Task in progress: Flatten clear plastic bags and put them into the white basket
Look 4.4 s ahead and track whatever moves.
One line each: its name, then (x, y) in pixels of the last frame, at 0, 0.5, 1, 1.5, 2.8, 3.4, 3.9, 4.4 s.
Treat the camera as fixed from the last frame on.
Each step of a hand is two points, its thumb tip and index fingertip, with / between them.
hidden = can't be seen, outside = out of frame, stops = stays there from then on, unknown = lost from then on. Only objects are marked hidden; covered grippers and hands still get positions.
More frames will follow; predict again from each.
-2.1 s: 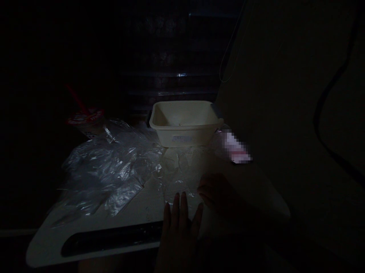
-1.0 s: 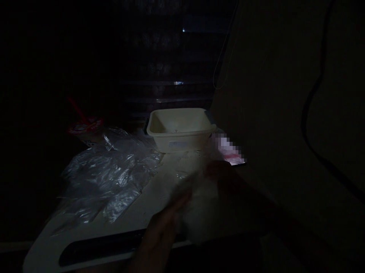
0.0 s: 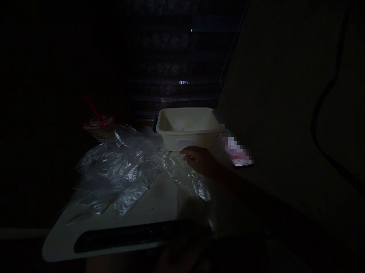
clear plastic bag: (190, 187) (189, 192) (188, 193) (191, 194) stops
left hand: (203, 246)/(208, 222) (190, 234)/(193, 206) (185, 234)/(191, 207) (189, 231)/(195, 204) (198, 223)/(203, 197) (202, 228)/(210, 205) (204, 226)/(210, 203) (181, 202)/(182, 188)
right hand: (188, 158)/(180, 155) (199, 178)/(191, 172) (190, 184)/(185, 170) (196, 167)/(193, 170) (211, 178)/(204, 174) (197, 182)/(188, 174) (199, 170)/(189, 163) (194, 182)/(195, 182)

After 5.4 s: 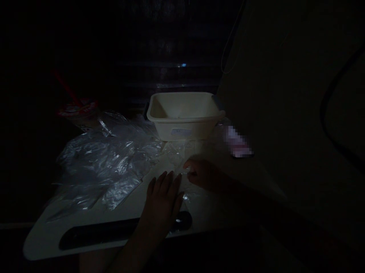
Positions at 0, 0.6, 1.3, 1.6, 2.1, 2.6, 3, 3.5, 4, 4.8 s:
left hand: (180, 195)/(181, 177) (179, 198)/(175, 177) (180, 223)/(177, 189) (174, 217)/(179, 190) (177, 194)/(179, 175) (178, 201)/(182, 180) (178, 202)/(182, 180) (175, 208)/(182, 188) (175, 216)/(183, 192) (182, 242)/(189, 215)
right hand: (190, 176)/(183, 170) (193, 169)/(186, 168) (192, 164)/(188, 161) (192, 162)/(187, 159) (191, 163)/(187, 160) (191, 163)/(187, 160) (178, 163)/(176, 158) (172, 169)/(172, 161) (170, 173)/(171, 160) (170, 173)/(172, 159)

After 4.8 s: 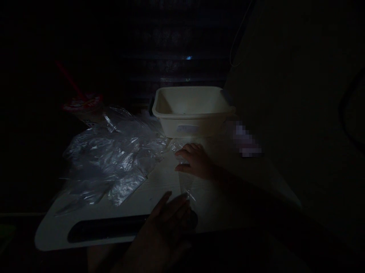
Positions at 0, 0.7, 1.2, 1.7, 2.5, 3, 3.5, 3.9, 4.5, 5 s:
left hand: (187, 241)/(194, 214) (181, 250)/(207, 253) (187, 200)/(189, 176) (196, 193)/(202, 171) (197, 169)/(206, 151) (203, 180)/(206, 172) (193, 170)/(196, 170) (196, 175)/(201, 170) (196, 174)/(199, 164) (197, 176)/(202, 169)
right hand: (175, 171)/(177, 156) (175, 171)/(177, 156) (207, 144)/(204, 146) (230, 158)/(231, 161) (214, 174)/(211, 147) (224, 173)/(215, 167) (217, 175)/(215, 172) (214, 169)/(212, 170) (215, 170)/(212, 169) (213, 174)/(209, 174)

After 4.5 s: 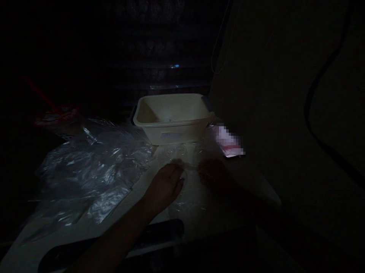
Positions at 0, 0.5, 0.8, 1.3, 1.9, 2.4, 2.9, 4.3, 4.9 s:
left hand: (182, 181)/(185, 171) (183, 183)/(188, 175) (184, 184)/(189, 176) (184, 184)/(188, 177) (184, 182)/(187, 174) (184, 180)/(185, 174) (190, 191)/(194, 184) (190, 203)/(195, 192) (190, 202)/(196, 186)
right hand: (200, 175)/(198, 174) (199, 179)/(196, 180) (199, 181)/(190, 178) (199, 183)/(188, 181) (203, 180)/(193, 180) (210, 176)/(203, 174) (208, 173)/(201, 171) (210, 169)/(201, 164) (212, 188)/(202, 178)

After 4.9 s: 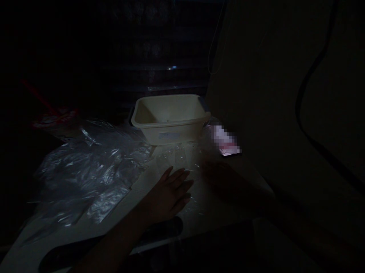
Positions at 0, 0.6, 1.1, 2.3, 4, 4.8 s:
clear plastic bag: (185, 189) (186, 189) (186, 191) (186, 194) (183, 196) (184, 187)
left hand: (188, 200)/(194, 184) (188, 201)/(195, 185) (152, 231)/(170, 200) (163, 208)/(173, 203) (165, 196)/(168, 198) (167, 190)/(166, 183)
right hand: (210, 186)/(200, 176) (211, 176)/(202, 171) (221, 213)/(211, 200) (210, 196)/(203, 186) (208, 186)/(204, 180) (209, 186)/(205, 183)

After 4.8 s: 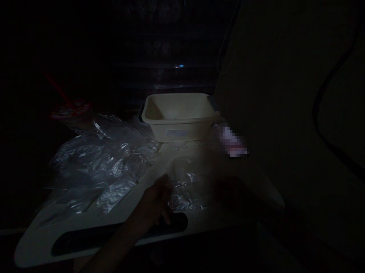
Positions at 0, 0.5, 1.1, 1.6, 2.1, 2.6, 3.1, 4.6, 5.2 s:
clear plastic bag: (190, 184) (188, 183) (187, 181) (187, 178) (185, 178) (186, 178) (185, 179) (184, 178) (186, 176)
left hand: (174, 186)/(172, 180) (166, 189)/(170, 176) (185, 201)/(178, 175) (182, 190)/(179, 170) (181, 190)/(178, 171) (183, 190)/(178, 170) (183, 189)/(178, 170) (181, 185)/(170, 165) (190, 200)/(196, 186)
right hand: (215, 186)/(211, 183) (214, 188)/(209, 174) (214, 185)/(208, 172) (215, 172)/(210, 164) (181, 206)/(183, 177) (207, 183)/(208, 170) (192, 184)/(191, 164) (198, 177)/(199, 160) (206, 167)/(203, 153)

